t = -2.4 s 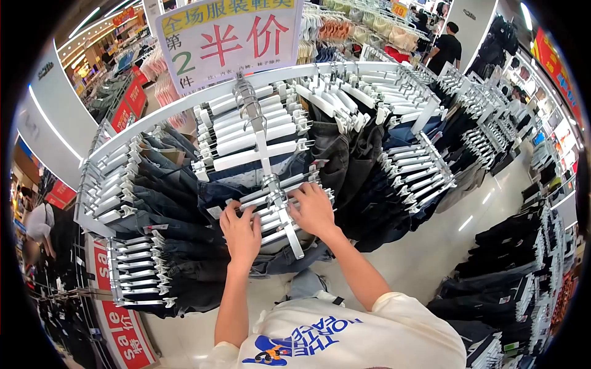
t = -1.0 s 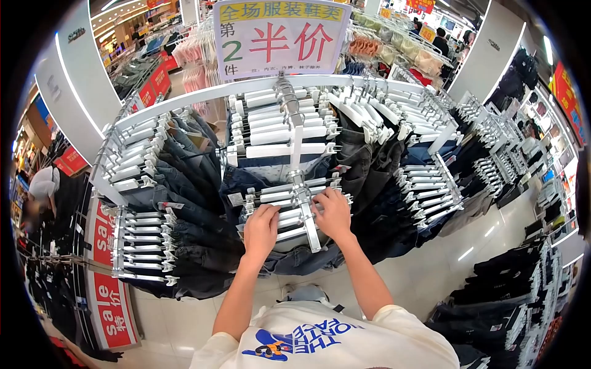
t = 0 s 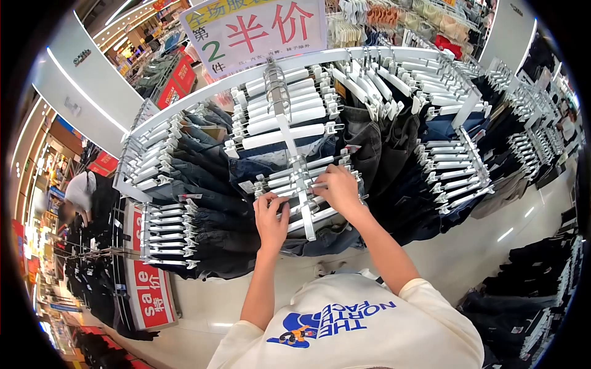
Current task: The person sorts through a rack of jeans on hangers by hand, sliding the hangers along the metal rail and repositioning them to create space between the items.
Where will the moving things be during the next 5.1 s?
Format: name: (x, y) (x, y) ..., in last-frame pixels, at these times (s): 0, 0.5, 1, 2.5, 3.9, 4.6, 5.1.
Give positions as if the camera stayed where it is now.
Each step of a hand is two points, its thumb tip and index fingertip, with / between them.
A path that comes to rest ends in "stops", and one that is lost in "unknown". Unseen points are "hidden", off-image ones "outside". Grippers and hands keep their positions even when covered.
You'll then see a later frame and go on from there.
left hand: (287, 206)/(285, 200) (287, 207)/(283, 204) (285, 211)/(282, 202) (280, 192)/(277, 203) (293, 201)/(284, 192) (289, 194)/(281, 181) (278, 139)/(268, 119)
right hand: (315, 192)/(319, 184) (317, 204)/(321, 196) (312, 202)/(316, 195) (314, 188)/(315, 183) (316, 192)/(316, 187) (316, 188)/(315, 181) (315, 188)/(314, 181)

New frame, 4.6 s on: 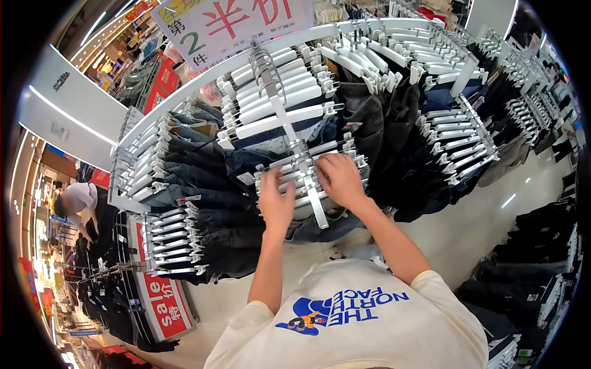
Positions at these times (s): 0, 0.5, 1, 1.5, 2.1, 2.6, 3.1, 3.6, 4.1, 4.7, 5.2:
left hand: (292, 182)/(282, 169) (274, 125)/(260, 105) (277, 130)/(262, 109) (275, 130)/(262, 114) (277, 133)/(261, 114) (278, 135)/(262, 117) (278, 137)/(263, 119) (278, 138)/(263, 119) (272, 136)/(261, 118) (268, 129)/(260, 116) (264, 124)/(259, 109)
right hand: (320, 171)/(319, 165) (319, 172)/(317, 165) (319, 173)/(318, 165) (320, 174)/(318, 165) (318, 173)/(317, 166) (319, 174)/(316, 164) (320, 177)/(317, 165) (357, 178)/(351, 166) (443, 151)/(445, 144) stops

